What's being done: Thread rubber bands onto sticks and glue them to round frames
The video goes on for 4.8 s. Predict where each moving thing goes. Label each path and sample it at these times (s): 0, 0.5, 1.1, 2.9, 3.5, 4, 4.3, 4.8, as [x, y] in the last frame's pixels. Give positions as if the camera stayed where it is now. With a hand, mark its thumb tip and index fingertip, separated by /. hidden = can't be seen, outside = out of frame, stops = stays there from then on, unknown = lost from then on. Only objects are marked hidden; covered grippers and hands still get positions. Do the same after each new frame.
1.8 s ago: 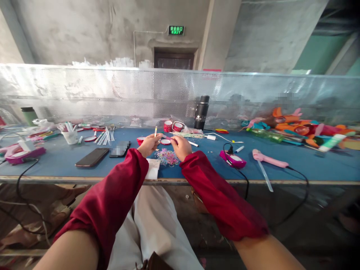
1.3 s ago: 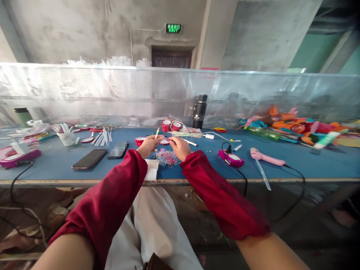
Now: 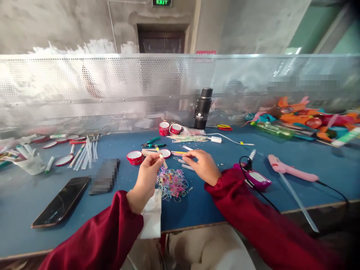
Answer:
flat wooden stick with yellow band: [160, 154] [168, 159] [171, 160] [173, 165] [177, 179] [178, 182] [176, 184] [170, 178]
pink hot glue gun: [287, 168] [287, 168] [287, 168] [355, 166] [204, 180] [206, 180] [201, 179] [216, 211]
left hand: [165, 158]/[161, 158] [173, 161]/[169, 162] [175, 162]/[176, 163] [174, 167]/[175, 166] [178, 182]/[180, 182] [176, 177]/[175, 177] [174, 175]/[175, 174] [167, 171]/[169, 169]
right hand: [183, 157]/[183, 159] [171, 166]/[171, 175] [177, 167]/[180, 179] [341, 164]/[334, 169] [183, 195]/[186, 180] [181, 195]/[187, 184] [185, 195]/[186, 184] [222, 244]/[197, 226]

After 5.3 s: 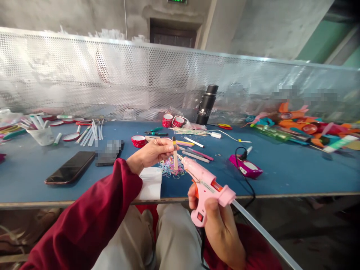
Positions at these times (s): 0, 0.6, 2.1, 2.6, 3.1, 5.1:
flat wooden stick with yellow band: [175, 156] [176, 156] [174, 153] [173, 152] [173, 150] [171, 147]
pink hot glue gun: [205, 186] [204, 185] [202, 190] [202, 192] [202, 192] [227, 162]
left hand: [175, 148]/[172, 151] [174, 148]/[174, 150] [173, 144]/[174, 146] [172, 143]/[174, 145] [172, 141]/[173, 142] [168, 138]/[171, 139]
right hand: [209, 194]/[192, 199] [206, 191]/[192, 200] [204, 195]/[192, 204] [203, 198]/[193, 211] [203, 201]/[195, 215] [228, 170]/[229, 167]

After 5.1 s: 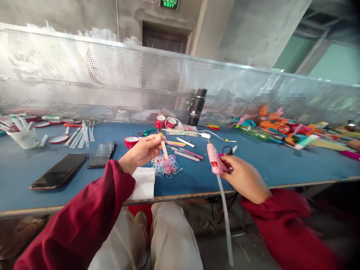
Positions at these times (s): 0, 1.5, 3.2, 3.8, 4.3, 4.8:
flat wooden stick with yellow band: [164, 147] [165, 158] [171, 152] [188, 136] [185, 138] [183, 139]
pink hot glue gun: [215, 160] [261, 168] stops
left hand: [160, 138]/[163, 139] [164, 147]/[166, 150] [161, 143]/[171, 146] [157, 133]/[156, 132] [159, 147]/[157, 142] unknown
right hand: [216, 168]/[217, 165] [218, 185]/[209, 177] [177, 140]/[172, 142] [194, 129]/[192, 129] [192, 131]/[188, 133] [189, 131]/[186, 134]

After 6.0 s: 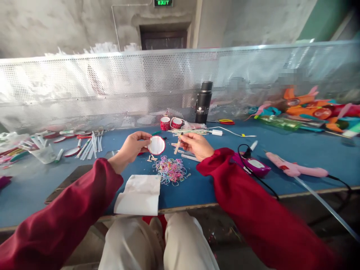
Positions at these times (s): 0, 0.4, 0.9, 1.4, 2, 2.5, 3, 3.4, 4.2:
flat wooden stick with yellow band: [178, 145] [168, 135] [165, 139] [164, 140] [164, 141] [163, 141] [162, 139] [161, 137] [159, 135]
round white frame with red rim: [156, 146] [163, 149] [164, 152] [163, 151] [163, 151] [162, 151] [163, 150] [161, 149] [160, 145]
left hand: [153, 141]/[151, 138] [158, 144]/[157, 142] [159, 148]/[158, 144] [159, 148]/[157, 144] [159, 147]/[157, 143] [159, 147]/[157, 143] [159, 146]/[156, 143] [158, 145]/[155, 142] [155, 143]/[153, 139]
right hand: [178, 135]/[180, 138] [168, 127]/[170, 129] [163, 134]/[166, 136] [162, 136]/[164, 139] [162, 137]/[163, 139] [161, 137]/[164, 139] [159, 141]/[163, 137] [159, 145]/[162, 135] [162, 136]/[160, 138]

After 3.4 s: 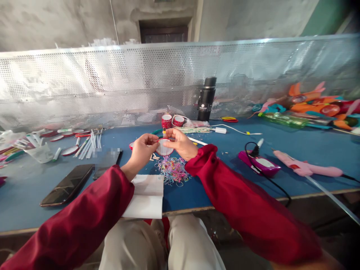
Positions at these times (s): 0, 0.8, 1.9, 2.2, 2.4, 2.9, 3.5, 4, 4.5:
flat wooden stick with yellow band: [164, 135] [161, 132] [161, 132] [161, 132] [159, 131] stops
right hand: [162, 144]/[165, 133] [165, 133]/[163, 136] [166, 135]/[165, 135] [166, 135]/[165, 135] [166, 134]/[165, 136] [166, 141]/[167, 143] stops

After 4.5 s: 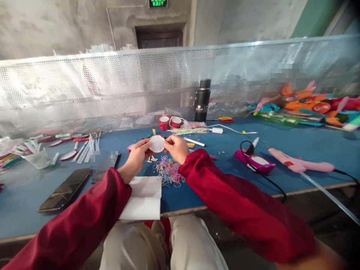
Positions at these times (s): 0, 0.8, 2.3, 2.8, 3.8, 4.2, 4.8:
flat wooden stick with yellow band: [154, 133] [152, 135] [140, 131] [149, 145] hidden hidden hidden
round white frame with red rim: [157, 143] [155, 144] [144, 139] [160, 151] [161, 155] stops
small thin wooden peg: hidden hidden hidden [169, 138] [159, 143] [160, 144] [156, 144]
left hand: [154, 142]/[155, 141] [150, 143]/[152, 142] [139, 137]/[141, 137] [157, 150]/[159, 147] [156, 143]/[157, 143] [157, 145]/[157, 146] [154, 144]/[154, 147]
right hand: [163, 144]/[165, 145] [185, 132]/[186, 134] [162, 151]/[162, 153] [172, 141]/[172, 140] [160, 145]/[163, 142] [162, 143]/[164, 140] [158, 144]/[164, 142]

